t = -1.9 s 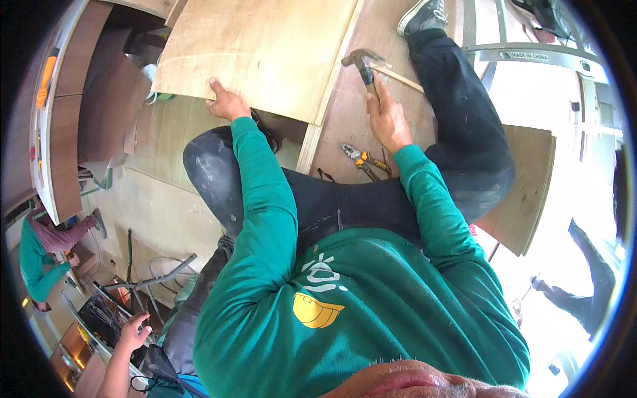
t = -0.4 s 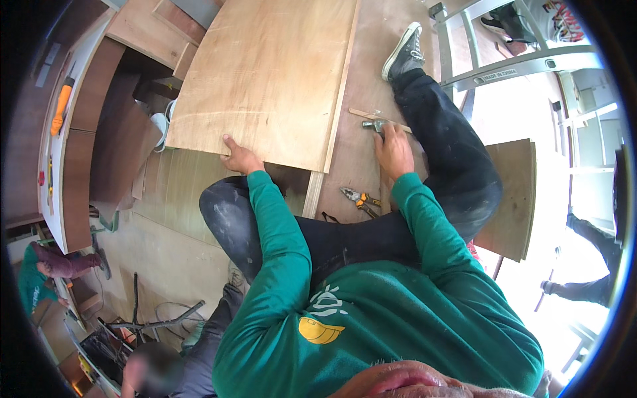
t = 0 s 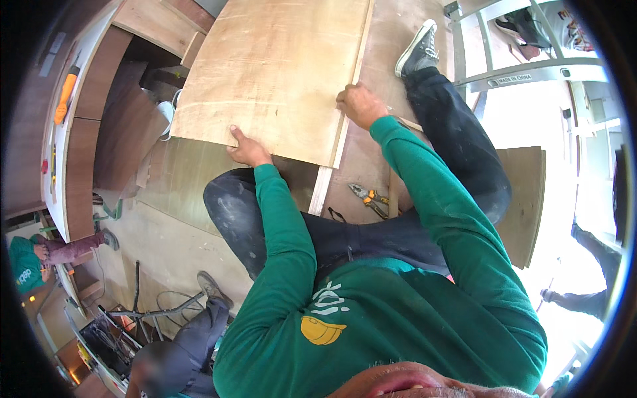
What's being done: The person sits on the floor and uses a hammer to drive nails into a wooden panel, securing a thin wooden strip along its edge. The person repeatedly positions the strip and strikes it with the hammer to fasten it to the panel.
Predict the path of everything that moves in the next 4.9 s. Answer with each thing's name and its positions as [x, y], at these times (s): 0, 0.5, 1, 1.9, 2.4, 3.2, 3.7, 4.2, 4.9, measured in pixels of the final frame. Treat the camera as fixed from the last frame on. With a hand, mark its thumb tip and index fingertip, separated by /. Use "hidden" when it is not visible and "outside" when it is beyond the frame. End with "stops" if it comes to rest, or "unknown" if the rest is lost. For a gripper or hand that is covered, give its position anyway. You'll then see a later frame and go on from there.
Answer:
plywood panel with thin edge strip: [274, 75] [274, 71] [285, 69] [265, 99] [267, 100] [273, 117] stops
left hand: [231, 126]/[231, 137] [234, 130]/[235, 143] [257, 146]/[260, 148] [268, 187]/[269, 181] [258, 185]/[263, 183] [290, 188]/[278, 185] [365, 167]/[376, 156] [359, 160]/[367, 153] [358, 148]/[357, 143]
right hand: [341, 106]/[343, 105] [348, 105]/[351, 102] [373, 111]/[377, 106] [373, 112]/[376, 108] [362, 116]/[367, 113] [377, 117]/[379, 121] [376, 153]/[375, 160] [371, 158]/[372, 166] [367, 145]/[365, 150]

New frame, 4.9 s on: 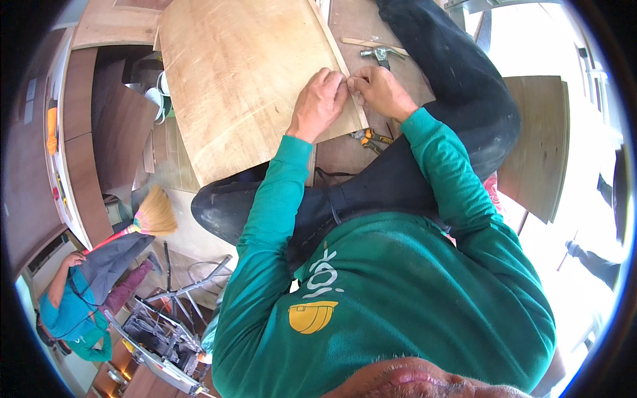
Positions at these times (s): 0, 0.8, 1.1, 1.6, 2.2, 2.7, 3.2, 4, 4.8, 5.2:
plywood panel with thin edge strip: [249, 78] [249, 78] [249, 78] [249, 78] [249, 78] [254, 84] [252, 82] [244, 85] [237, 116] [227, 129]
claw hammer with wooden handle: [385, 72] [387, 70] [368, 58] [361, 55] [377, 49] [378, 60] [367, 97] [345, 112] [350, 61] [354, 86]
left hand: [343, 87]/[341, 81] [340, 68]/[336, 63] [339, 67]/[337, 63] [340, 65]/[335, 64] [344, 65]/[340, 62] [344, 65]/[341, 61] [336, 72]/[336, 68] [321, 94]/[319, 88] [319, 98]/[317, 94] [320, 96]/[313, 92]
right hand: [353, 81]/[354, 87] [373, 70]/[380, 68] [352, 57]/[361, 57] [341, 57]/[349, 56] [366, 47]/[376, 50] [368, 62]/[374, 51] [348, 85]/[355, 91] [329, 109]/[337, 112] [342, 66]/[351, 61] [352, 91]/[349, 77]

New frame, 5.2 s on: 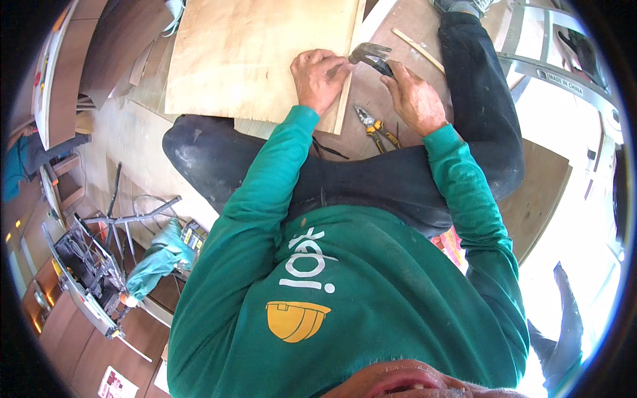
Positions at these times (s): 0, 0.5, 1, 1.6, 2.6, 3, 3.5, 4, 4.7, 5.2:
left hand: [349, 70]/[344, 64] [350, 71]/[347, 64] [349, 70]/[348, 65] [354, 83]/[341, 68] [357, 85]/[330, 59] unknown

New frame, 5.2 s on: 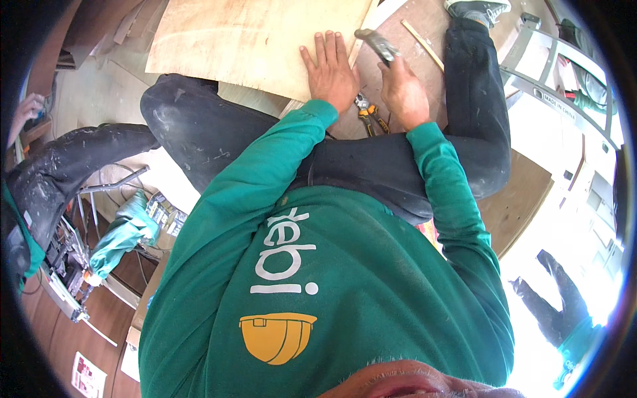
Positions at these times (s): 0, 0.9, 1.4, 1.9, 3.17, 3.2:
plywood panel with thin edge strip: [257, 32] [257, 32] [257, 32] [267, 4] outside outside
claw hammer with wooden handle: [391, 63] [386, 65] [388, 67] [427, 76] [423, 87] [423, 87]
right hand: [383, 69]/[390, 60] [378, 70]/[382, 59] [380, 73]/[388, 66] [419, 64]/[432, 65] [388, 50]/[386, 58] [394, 49]/[392, 57]

